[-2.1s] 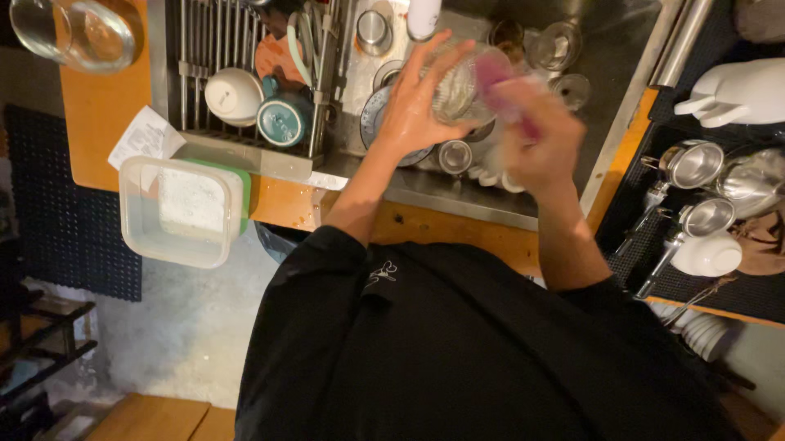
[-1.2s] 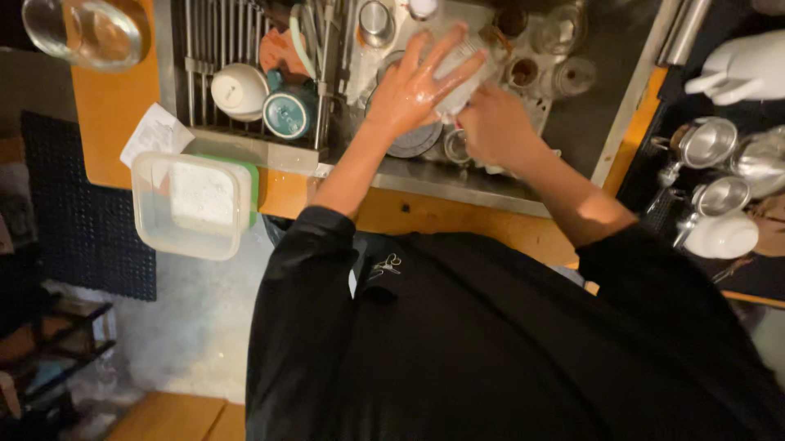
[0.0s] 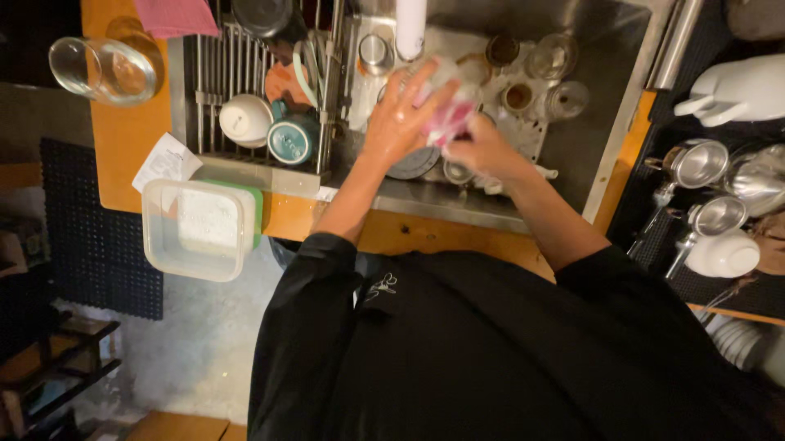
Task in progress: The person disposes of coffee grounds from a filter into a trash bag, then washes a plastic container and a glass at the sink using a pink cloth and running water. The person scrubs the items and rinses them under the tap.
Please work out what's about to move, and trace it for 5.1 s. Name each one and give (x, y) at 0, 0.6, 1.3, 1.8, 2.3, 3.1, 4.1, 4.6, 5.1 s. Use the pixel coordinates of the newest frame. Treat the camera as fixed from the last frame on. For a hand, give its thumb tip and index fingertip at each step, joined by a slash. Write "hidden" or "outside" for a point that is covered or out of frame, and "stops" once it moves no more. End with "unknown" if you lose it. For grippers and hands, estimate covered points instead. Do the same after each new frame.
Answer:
pink cloth: (449, 119) (442, 93) (497, 109) (488, 88) (505, 76) (467, 101) (432, 42) (433, 44) (441, 33)
clear glass pitcher: (444, 93) (440, 84) (452, 26) (457, 21) (475, 34) hidden (473, 45) stops
small shot glass: (502, 50) (502, 50) (502, 50) (496, 27) (528, 12) (428, 66) (409, 96) (403, 90) (403, 78)
left hand: (433, 116)/(458, 73) (424, 113)/(458, 76) (455, 64)/outside (456, 49)/(444, 2) (470, 38)/(464, 15) (406, 43)/(434, 60) (383, 81)/(412, 88) (377, 78)/(404, 76) (377, 70)/(405, 70)
right hand: (446, 160)/(437, 149) (447, 127)/(434, 101) (514, 63)/(509, 75) (483, 47)/(509, 22) (506, 25)/(539, 2) (442, 57)/(453, 17) (439, 24)/(453, 14) (444, 15)/(455, 18) outside/(455, 5)

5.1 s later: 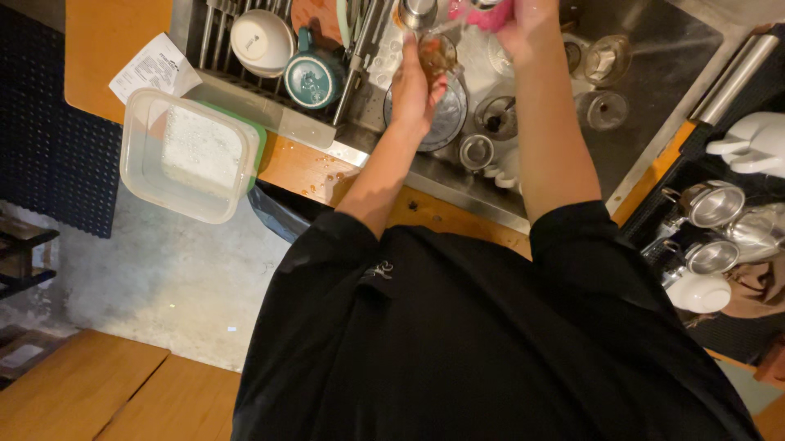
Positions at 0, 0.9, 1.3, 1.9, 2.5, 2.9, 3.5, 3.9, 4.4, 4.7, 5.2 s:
pink cloth: (486, 13) (456, 74) (462, 55) (460, 60) (470, 66) (484, 65) (479, 73) (504, 86) (499, 77) (553, 53) (484, 78)
small shot glass: (435, 55) (427, 39) (439, 32) (459, 19) (462, 25) (484, 22) (476, 24) (500, 55) (470, 45) (471, 42) (460, 44)
left hand: (410, 38)/(438, 46) (430, 13)/(439, 18) (457, 17)/outside (462, 8)/(470, 4) outside outside outside (515, 43)/(514, 33) (456, 5)/(465, 19) (463, 7)/(472, 15) (467, 28)/(468, 31)
right hand: outside (453, 70)/(455, 43) (454, 58)/(447, 43) (452, 69)/(451, 48) (461, 75)/(467, 49) (473, 79)/(472, 62) (480, 70)/(470, 60) (523, 63)/(498, 62) (491, 70)/(490, 65) (587, 49)/(573, 36) (473, 81)/(483, 67)

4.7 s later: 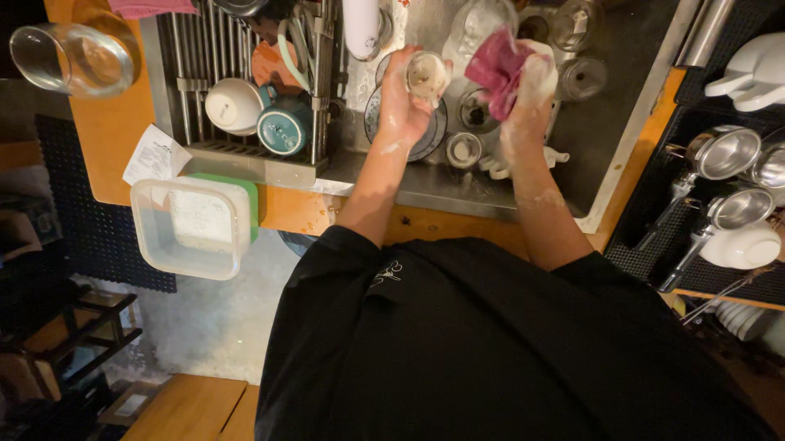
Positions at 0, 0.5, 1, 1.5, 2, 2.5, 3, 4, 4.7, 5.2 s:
pink cloth: (503, 71) (447, 106) (447, 105) (501, 86) (434, 107) (444, 96) (452, 82) (503, 82) (492, 76) (421, 114)
small shot glass: (426, 76) (419, 78) (415, 67) (418, 88) (415, 63) (424, 72) (410, 45) (428, 37) hidden hidden
small shot glass: (534, 28) (534, 28) (534, 28) (534, 28) (534, 28) (534, 28) (534, 28) (524, 37) (472, 53) (381, 106)
left hand: (408, 47)/(421, 49) (421, 63)/(426, 62) (429, 64)/(430, 55) (402, 51)/(403, 34) (395, 44)/(403, 46) (426, 54)/(429, 52) (426, 23)/(419, 26) (438, 52)/(405, 25) (433, 64)/(449, 59) (379, 73)/(412, 82)
right hand: (535, 60)/(521, 48) (437, 112)/(443, 97) (436, 107)/(436, 96) (483, 91)/(490, 54) (436, 127)/(435, 89) (438, 106)/(448, 85) (451, 93)/(447, 77) (505, 55)/(527, 55) (491, 67)/(495, 70) (402, 117)/(416, 96)

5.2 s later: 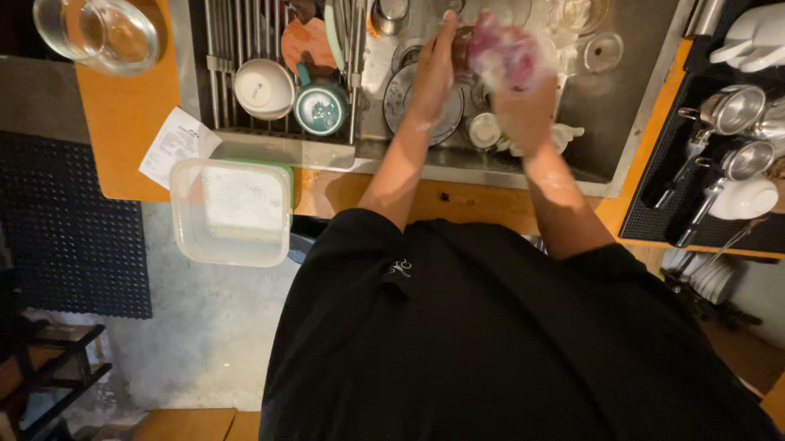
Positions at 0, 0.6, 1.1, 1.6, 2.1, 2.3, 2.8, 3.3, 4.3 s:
pink cloth: (507, 56) (508, 81) (530, 73) (524, 62) (557, 71) (542, 61) (539, 72) (522, 77) (534, 38)
small shot glass: (462, 51) (490, 52) (511, 44) (504, 46) (542, 48) (537, 48) (519, 49) (517, 43) (504, 10)
left hand: (447, 26)/(473, 40) (471, 27)/(486, 28) (453, 16)/(494, 24) (453, 2)/(489, 22) (527, 25)/(541, 23) (522, 38)/(526, 26) (485, 29)/(517, 35) (486, 17)/(506, 30) outside
right hand: (487, 60)/(500, 40) (495, 83)/(490, 69) (506, 85)/(512, 70) (525, 45)/(509, 44) (563, 62)/(543, 65) (554, 41)/(537, 20) (542, 71)/(521, 60) (513, 82)/(500, 61) (543, 55)/(529, 35)

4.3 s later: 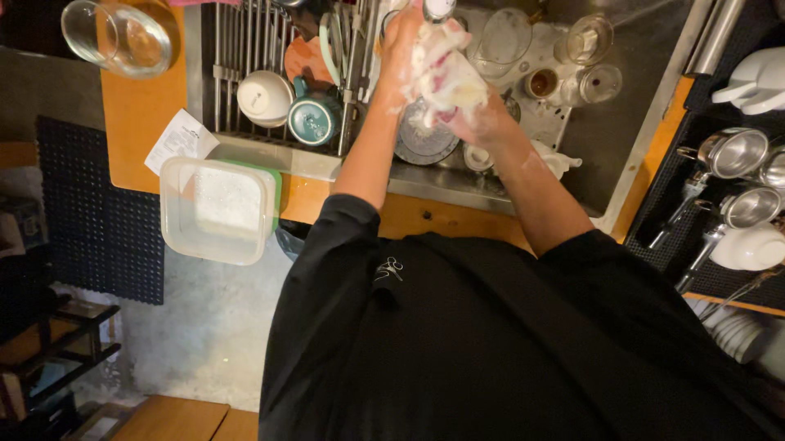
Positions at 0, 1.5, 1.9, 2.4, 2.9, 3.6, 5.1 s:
pink cloth: (446, 76) (463, 97) (471, 101) (466, 90) (467, 93) (470, 106) (493, 134)
small shot glass: (429, 47) (451, 68) (463, 65) (455, 45) (434, 51) (428, 51) (459, 89)
left hand: (414, 1)/(436, 8) (444, 42)/(466, 29) (437, 39)/(462, 42) (434, 30)/(455, 33) (409, 35)/(443, 42) (406, 39)/(409, 49) (490, 103)/(480, 84)
right hand: (454, 92)/(443, 73) (478, 97)/(466, 90) (482, 115)/(463, 102) (462, 97)/(450, 81) (464, 99)/(460, 77) (471, 113)/(459, 90) (470, 134)/(475, 122)

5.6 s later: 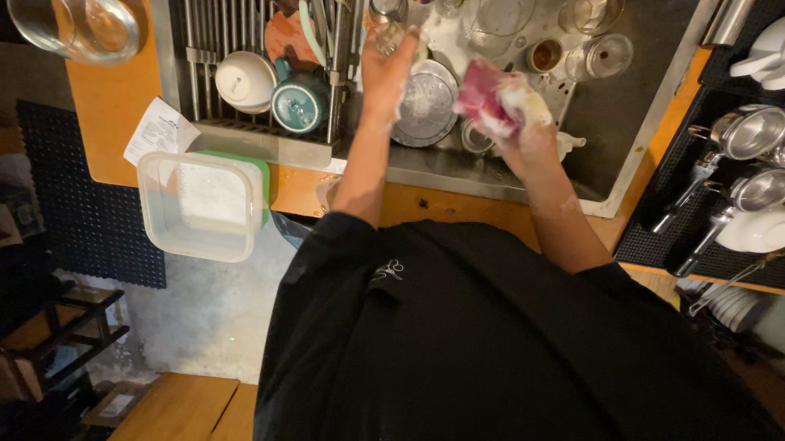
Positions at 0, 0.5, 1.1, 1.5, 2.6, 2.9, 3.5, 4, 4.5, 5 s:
pink cloth: (494, 100) (524, 88) (535, 83) (531, 84) (513, 91) (524, 70) (531, 39) (528, 71) (526, 104) (489, 114)
small shot glass: (450, 6) (450, 6) (450, 6) (450, 6) (440, 14) (439, 3) (475, 75) (472, 101) (415, 105) (409, 123)
right hand: (509, 99)/(507, 119) (546, 89)/(536, 79) (555, 84)/(543, 66) (552, 84)/(541, 68) (533, 90)/(526, 81) (536, 64)/(531, 57) (530, 32)/(544, 15) (498, 71)/(519, 48) (482, 125)/(478, 107) (473, 116)/(430, 104)

